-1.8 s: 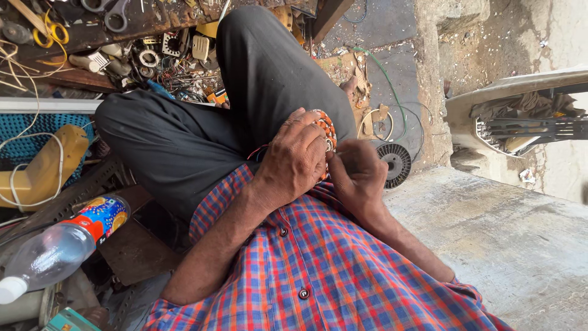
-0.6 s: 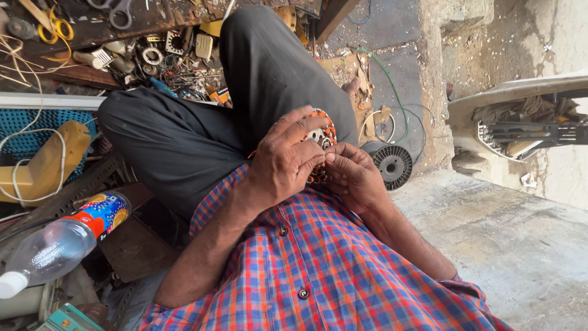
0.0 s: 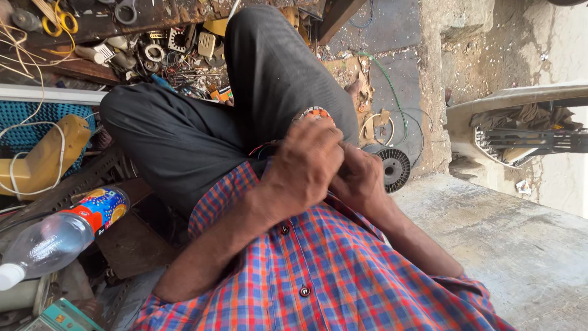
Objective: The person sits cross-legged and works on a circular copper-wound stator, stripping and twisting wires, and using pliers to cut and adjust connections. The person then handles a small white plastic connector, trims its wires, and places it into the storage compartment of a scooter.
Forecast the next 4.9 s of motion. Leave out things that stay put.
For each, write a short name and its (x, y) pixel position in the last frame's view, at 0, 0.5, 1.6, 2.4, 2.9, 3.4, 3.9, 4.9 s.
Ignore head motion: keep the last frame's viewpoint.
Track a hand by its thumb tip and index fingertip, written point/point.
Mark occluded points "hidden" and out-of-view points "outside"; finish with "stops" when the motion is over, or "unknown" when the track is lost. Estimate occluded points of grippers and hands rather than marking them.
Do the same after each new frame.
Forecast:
copper-wound stator with lead wires: (315, 118) (304, 145) (283, 135) (310, 116) (310, 116) (310, 116) (325, 144) (327, 126)
orange-handled scissors: hidden hidden outside (282, 57) (369, 171) (372, 180) (351, 184) (322, 180)
left hand: (331, 159)/(334, 153) (300, 161)/(301, 143) (220, 96)/(211, 82) unknown
right hand: (324, 169)/(334, 153) (340, 150)/(342, 145) (337, 134)/(334, 134) (368, 134)/(380, 113) (394, 188)/(354, 175) (372, 207)/(360, 164) (351, 203)/(342, 168) (315, 192)/(324, 165)

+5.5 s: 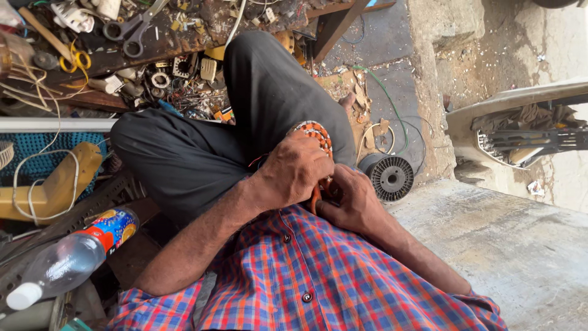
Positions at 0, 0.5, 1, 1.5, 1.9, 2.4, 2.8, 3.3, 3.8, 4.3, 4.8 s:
copper-wound stator with lead wires: (315, 140) (298, 152) (295, 153) (296, 154) (230, 112) (237, 137) (234, 123) (226, 125) (225, 133) (217, 105) outside
orange-handled scissors: (317, 195) (338, 173) (317, 44) (265, 14) outside stops
left hand: (326, 172)/(317, 176) (231, 66)/(237, 65) (257, 158)/(258, 137) (281, 161)/(279, 149) (209, 130)/(200, 128) (131, 144)/(111, 135) (279, 179)/(251, 129) (255, 163)/(199, 119) (214, 132)/(204, 108) (216, 90)/(211, 77) outside
right hand: (314, 203)/(324, 180) (332, 185)/(334, 153) (314, 75)/(319, 53) (231, 2)/(233, 4) (257, 19)/(211, 31) (273, 94)/(217, 95) (270, 90)/(221, 83) (279, 86)/(227, 82) (275, 89)/(223, 92) (307, 75)/(272, 58) (224, 72)/(225, 45)

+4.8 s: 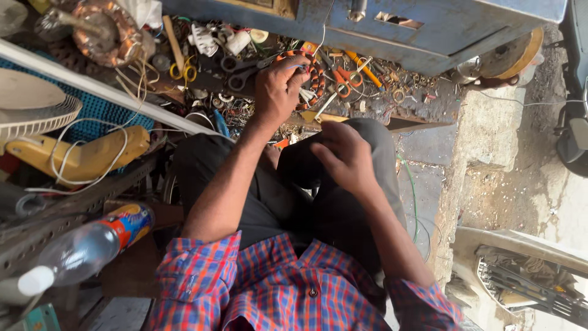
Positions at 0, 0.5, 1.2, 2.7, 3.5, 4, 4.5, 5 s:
copper-wound stator with lead wires: (305, 78) (294, 43) stops
large grey-handled scissors: (243, 70) (223, 53) (276, 126) (324, 90) (325, 95) (323, 91) (353, 77) (320, 97)
left hand: (306, 71)/(306, 61) (258, 66)/(265, 43) (281, 131)/(281, 128) (317, 66)/(312, 57) (317, 64)/(313, 60) (316, 66)/(311, 66) (315, 62)/(313, 53) (318, 66)/(316, 60)
right hand: (317, 148)/(327, 124) (295, 131)/(305, 100) (280, 152)/(294, 135) (306, 136)/(328, 93) (305, 125)/(324, 95) (304, 125)/(333, 84) (326, 97)/(349, 80) (301, 123)/(327, 90)

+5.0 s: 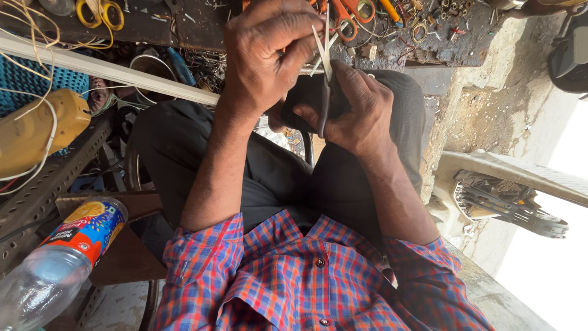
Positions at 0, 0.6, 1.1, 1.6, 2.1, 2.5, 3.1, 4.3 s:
large grey-handled scissors: (327, 81) (334, 76) (343, 67) (396, 61) (330, 80) (332, 73) (393, 63) (427, 140)
left hand: (323, 29)/(321, 22) (329, 31)/(325, 26) (331, 28)/(326, 28) (291, 35)/(302, 15) (319, 23)/(317, 22) (328, 34)/(321, 32) (321, 31)/(315, 23) unknown
right hand: (296, 109)/(333, 61) (300, 110)/(340, 51) (313, 87)/(350, 48) (339, 87)/(379, 43) (296, 109)/(336, 54) (294, 109)/(338, 47) (337, 69)/(369, 44) (351, 102)/(381, 68)

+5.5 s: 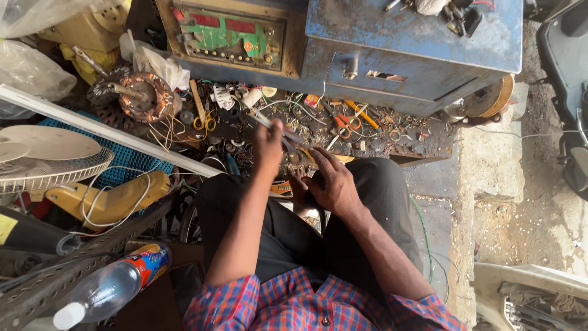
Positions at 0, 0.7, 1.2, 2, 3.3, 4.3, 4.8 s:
large grey-handled scissors: (280, 133) (279, 111) stops
white insulation sleeve: (345, 128) (345, 128) (315, 126) (326, 122) (313, 122) stops
left hand: (281, 125)/(283, 125) (307, 148)/(307, 138) (303, 160)/(301, 156) (310, 152)/(311, 148) (251, 148)/(272, 140) (262, 155)/(273, 143) (65, 129)/(76, 117)
right hand: (307, 183)/(313, 152) (321, 157)/(324, 145) (322, 133)/(327, 129) (310, 140)/(314, 131) (276, 172)/(277, 153) (276, 171)/(274, 160) (301, 155)/(303, 150)

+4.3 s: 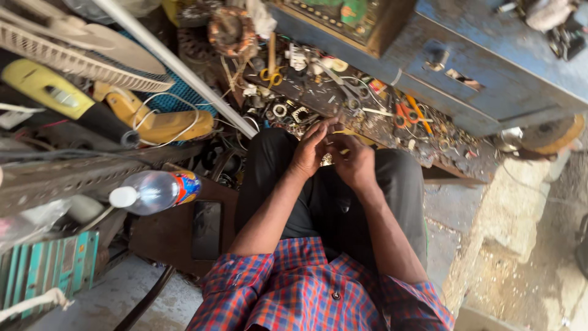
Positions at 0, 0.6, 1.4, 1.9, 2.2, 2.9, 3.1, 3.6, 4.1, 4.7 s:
bare slotted stator core with shaft: (192, 4) (192, 4) hidden hidden outside (348, 214) (350, 214) (353, 203) (367, 205) (381, 196)
dark perforated insulation disc: (196, 43) (196, 43) (196, 43) (196, 43) (196, 43) (185, 34) (175, 23) (194, 22) (373, 189) (392, 191)
left hand: (322, 128)/(335, 120) (151, 34)/(164, 26) unknown
right hand: (330, 148)/(333, 137) (362, 142)/(366, 137) (351, 131)/(355, 127) (349, 137)/(353, 131) (367, 123)/(345, 104) (386, 193)/(343, 171) (391, 195)/(348, 171) (396, 185)/(352, 161) (415, 185)/(379, 157) (441, 185)/(397, 149)

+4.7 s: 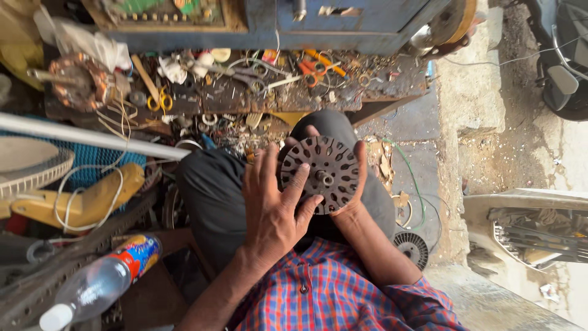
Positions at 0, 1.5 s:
dark perforated insulation disc: (320, 175) outside
left hand: (323, 198)/(305, 162) outside
right hand: (366, 141)/(309, 127) outside

